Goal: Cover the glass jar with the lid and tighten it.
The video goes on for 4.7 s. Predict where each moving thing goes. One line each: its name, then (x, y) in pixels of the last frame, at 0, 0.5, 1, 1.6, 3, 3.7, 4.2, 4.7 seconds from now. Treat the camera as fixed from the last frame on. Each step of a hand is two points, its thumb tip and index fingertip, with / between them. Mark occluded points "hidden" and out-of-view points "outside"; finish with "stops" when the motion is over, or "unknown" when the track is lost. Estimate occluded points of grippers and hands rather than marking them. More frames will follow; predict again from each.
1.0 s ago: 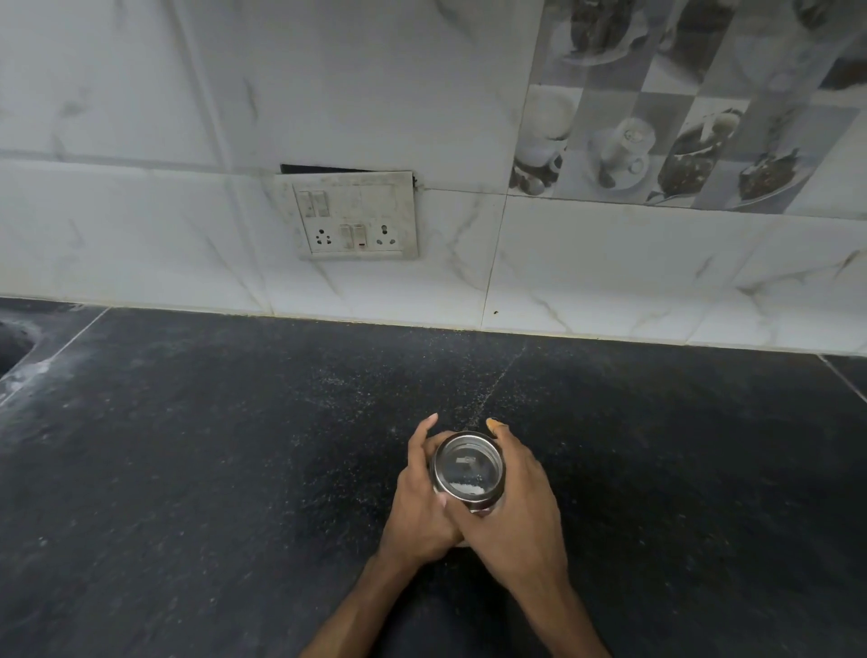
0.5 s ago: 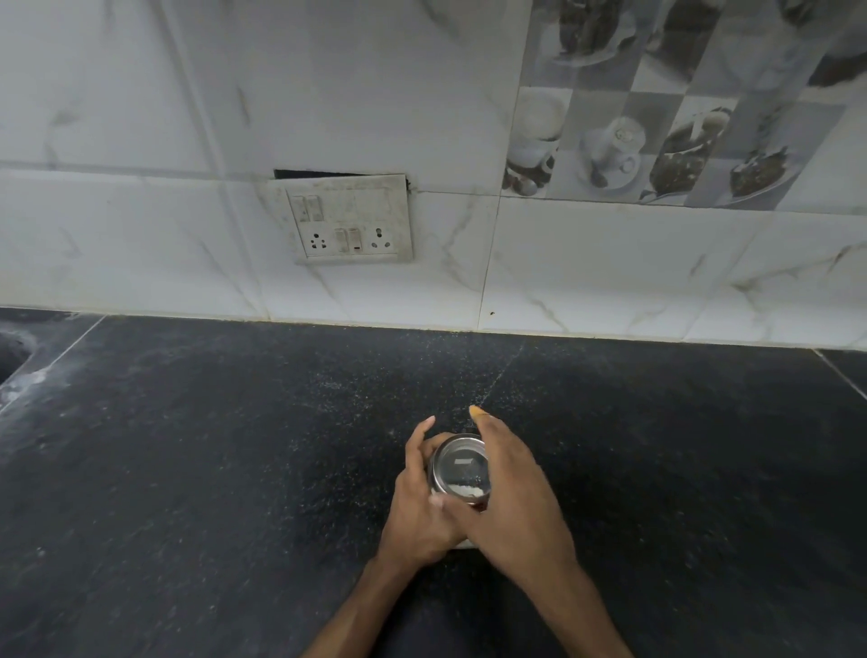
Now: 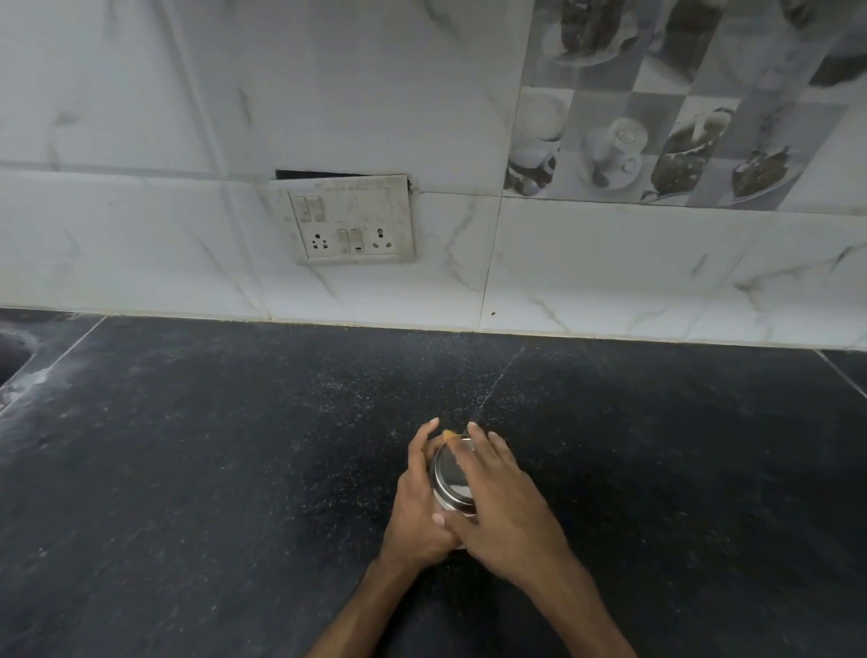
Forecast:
round metal-rimmed lid: (462, 472) (464, 473) (462, 473) (466, 471) (464, 466) (448, 354) (448, 344) (447, 342)
square glass jar with white powder: (461, 503) (462, 506) (465, 507) (468, 509) (461, 497) (447, 382) (447, 373) (446, 372)
left hand: (492, 502)/(442, 417) (497, 504)/(444, 419) (495, 516)/(439, 426) (501, 527)/(460, 430) (475, 520)/(455, 447) (457, 419)/(433, 353) (455, 409)/(432, 347) (458, 408)/(433, 344)
right hand: (431, 502)/(450, 414) (449, 504)/(454, 423) (431, 488)/(434, 429) (439, 497)/(449, 425) (438, 529)/(467, 432) (430, 407)/(454, 332) (434, 396)/(451, 330) (431, 398)/(454, 325)

